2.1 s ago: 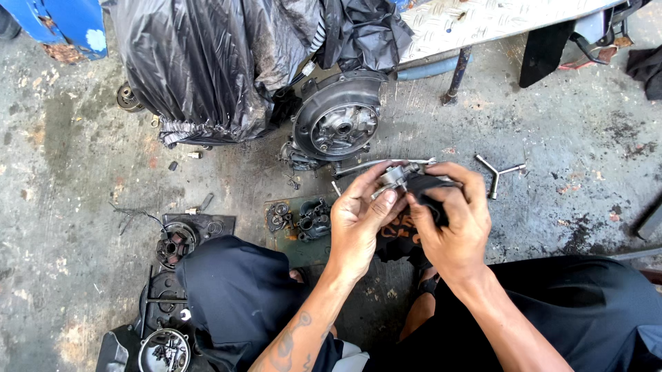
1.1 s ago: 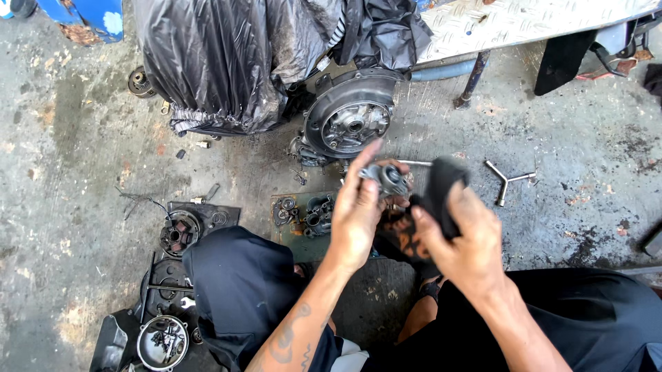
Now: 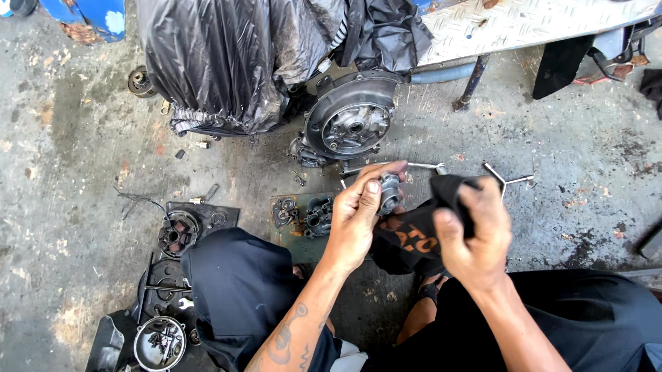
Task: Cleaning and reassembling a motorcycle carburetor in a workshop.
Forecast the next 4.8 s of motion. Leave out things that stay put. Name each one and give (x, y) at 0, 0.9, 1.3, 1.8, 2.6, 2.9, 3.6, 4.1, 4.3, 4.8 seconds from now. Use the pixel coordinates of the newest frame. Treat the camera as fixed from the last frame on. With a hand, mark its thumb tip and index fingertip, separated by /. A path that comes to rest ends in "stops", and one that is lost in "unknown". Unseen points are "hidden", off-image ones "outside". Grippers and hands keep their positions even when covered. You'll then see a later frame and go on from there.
small silver metal carburetor part: (388, 193) (389, 199) (395, 203) (400, 204) (405, 208) (402, 207) (410, 216) (407, 211) (397, 203) (394, 203)
black rag with orange print: (422, 227) (421, 223) (435, 220) (434, 211) (420, 224) (419, 220) (424, 219) (425, 222) (419, 221) (413, 224)
left hand: (377, 182)/(401, 165) (376, 177)/(399, 174) (382, 180)/(405, 182) (395, 188)/(405, 182) (402, 182)/(403, 196) (399, 181)/(400, 195) (404, 187)/(408, 200) (403, 185)/(405, 198) (388, 178)/(393, 189) (387, 176)/(390, 191)
right hand: (446, 210)/(446, 189) (451, 194)/(436, 194) (477, 183)/(473, 191) (437, 196)/(436, 183) (424, 203)/(416, 203) (423, 202)/(416, 200) (410, 201)/(406, 208) (413, 201)/(407, 208) (416, 199)/(410, 210) (405, 209)/(403, 209)

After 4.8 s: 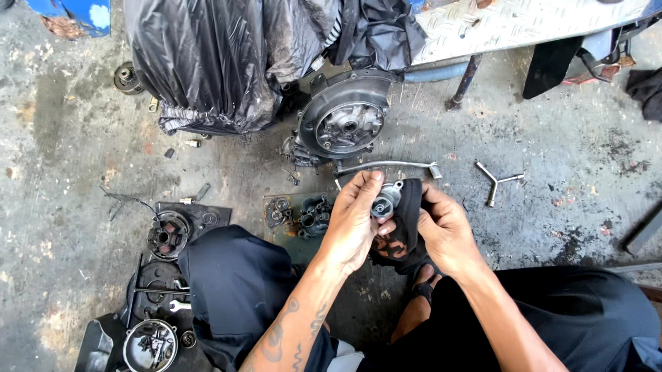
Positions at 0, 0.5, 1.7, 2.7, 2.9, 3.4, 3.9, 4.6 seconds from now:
small silver metal carburetor part: (386, 199) (384, 208) (383, 218) (389, 214) (375, 207) (399, 219) (381, 205) (397, 227)
left hand: (379, 172)/(382, 188) (366, 173)/(384, 201) (376, 178)/(383, 211) (371, 178)/(394, 213) (345, 172)/(373, 200) (381, 186)/(394, 210) (347, 176)/(379, 198) (400, 185)/(394, 213)
right hand: (398, 206)/(395, 206) (396, 203)/(395, 204) (400, 226)/(401, 232) (411, 193)/(402, 214) (397, 205)/(389, 211) (422, 194)/(413, 214) (403, 199)/(393, 204) (406, 204)/(409, 215)

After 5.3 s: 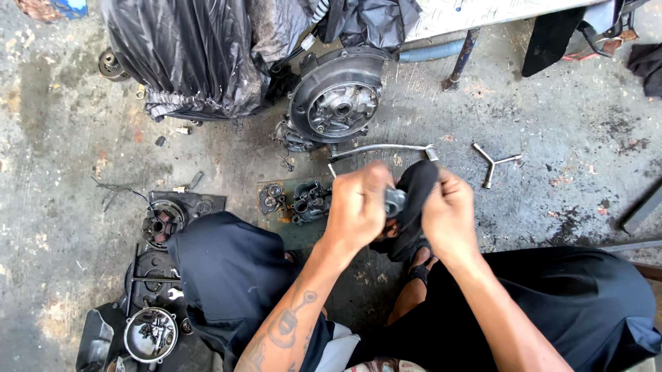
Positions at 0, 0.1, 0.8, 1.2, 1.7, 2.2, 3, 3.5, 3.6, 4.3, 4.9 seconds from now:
small silver metal carburetor part: (393, 202) (385, 198) (381, 191) (386, 194) (388, 208) (366, 190) (374, 191) (366, 190) (373, 189) (365, 196) (379, 183)
black rag with orange print: (412, 210) (416, 204) (404, 211) (410, 211) (400, 214) (391, 214) (391, 214) (390, 217) (390, 217) (395, 213) (381, 204)
left hand: (372, 169)/(393, 203) (357, 158)/(382, 194) (348, 159)/(378, 187) (359, 157)/(383, 185) (387, 185)/(386, 195) (319, 160)/(370, 173) (341, 177)/(380, 185) (318, 177)/(367, 158) (345, 192)/(378, 154) (303, 165)/(368, 183) (343, 152)/(373, 175)
right hand: (421, 168)/(412, 202) (435, 159)/(417, 184) (402, 179)/(400, 201) (412, 174)/(407, 207) (399, 190)/(400, 205) (389, 201)/(389, 202) (390, 200)/(393, 197) (391, 199)/(385, 198) (386, 199)/(388, 206) (400, 183)/(388, 199) (379, 201)/(379, 185)

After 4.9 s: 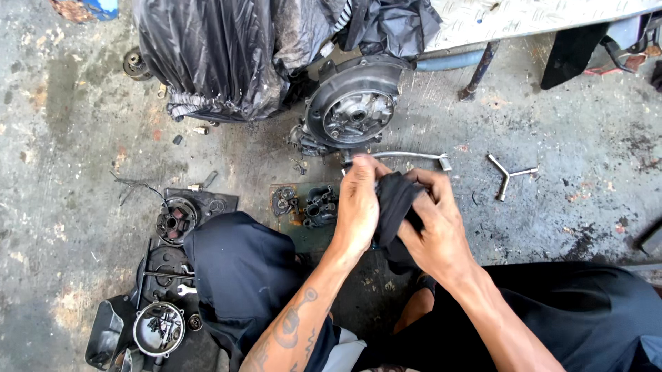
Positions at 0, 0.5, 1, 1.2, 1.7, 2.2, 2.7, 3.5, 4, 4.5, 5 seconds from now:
small silver metal carburetor part: (396, 190) (409, 180) (422, 181) (417, 175) (424, 176) (428, 175) (429, 181) (504, 226) (423, 174) (398, 167) (386, 153)
black rag with orange print: (396, 211) (426, 213) (430, 212) (428, 208) (468, 180) (449, 189) (456, 191) (481, 230) (456, 203) (414, 195) (419, 187)
left hand: (361, 157)/(389, 181) (406, 185)/(407, 171) (424, 192)/(421, 169) (418, 183)/(415, 166) (403, 165)/(414, 155) (421, 184)/(423, 167) (414, 186)/(419, 167) (498, 245)/(500, 206) (425, 188)/(423, 155) (415, 177)/(406, 139) (398, 167)/(394, 124)
right hand: (394, 207)/(395, 192) (425, 194)/(430, 185) (442, 189)/(426, 196) (436, 182)/(420, 177) (506, 164)/(479, 178) (462, 169)/(436, 189) (454, 186)/(423, 176) (508, 224)/(489, 177) (499, 153)/(470, 159) (425, 149)/(413, 144) (427, 132)/(409, 152)

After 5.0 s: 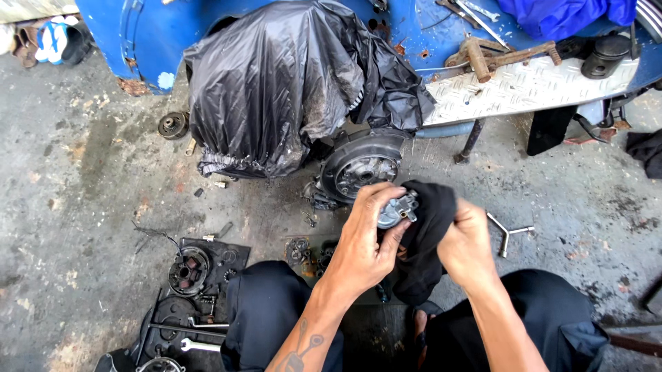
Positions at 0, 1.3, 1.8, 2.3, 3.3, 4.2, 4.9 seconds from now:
small silver metal carburetor part: (397, 209) (400, 232) (392, 226) (402, 225) (402, 221) (399, 208) (398, 242)
black rag with orange print: (425, 238) (415, 248) (414, 248) (408, 249) (408, 245) (417, 243) (408, 246)
left hand: (408, 221)/(403, 186) (384, 231)/(403, 197) (395, 231)/(394, 203) (384, 217)/(404, 205) (388, 214)/(404, 201) (392, 207)/(402, 178) (390, 210)/(406, 178)
right hand: (429, 193)/(416, 208) (417, 213)/(407, 205) (423, 212)/(413, 204) (412, 207)/(392, 222) (418, 206)/(402, 209) (423, 203)/(411, 208) (409, 209)/(403, 219)

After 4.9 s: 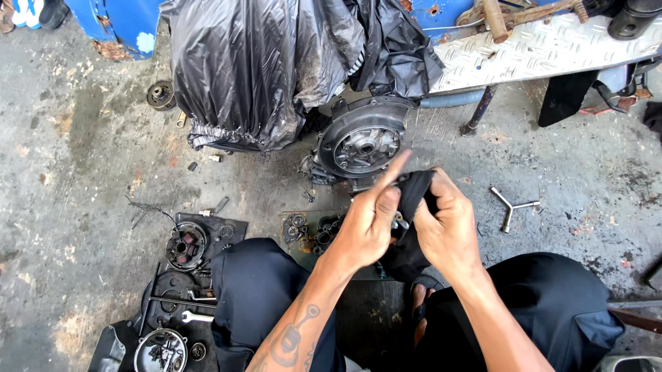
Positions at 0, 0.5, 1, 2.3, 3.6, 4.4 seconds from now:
small silver metal carburetor part: (399, 220) (399, 229) (399, 229) (398, 213) (388, 213) (385, 213)
left hand: (391, 186)/(409, 150) (388, 196)/(418, 155) (390, 198)/(416, 164) (380, 200)/(411, 166) (366, 185)/(410, 187) (360, 184)/(400, 197)
right hand: (411, 184)/(405, 194) (416, 186)/(406, 205) (412, 193)/(409, 205) (417, 201)/(401, 195) (401, 223)/(400, 233) (415, 212)/(411, 227)

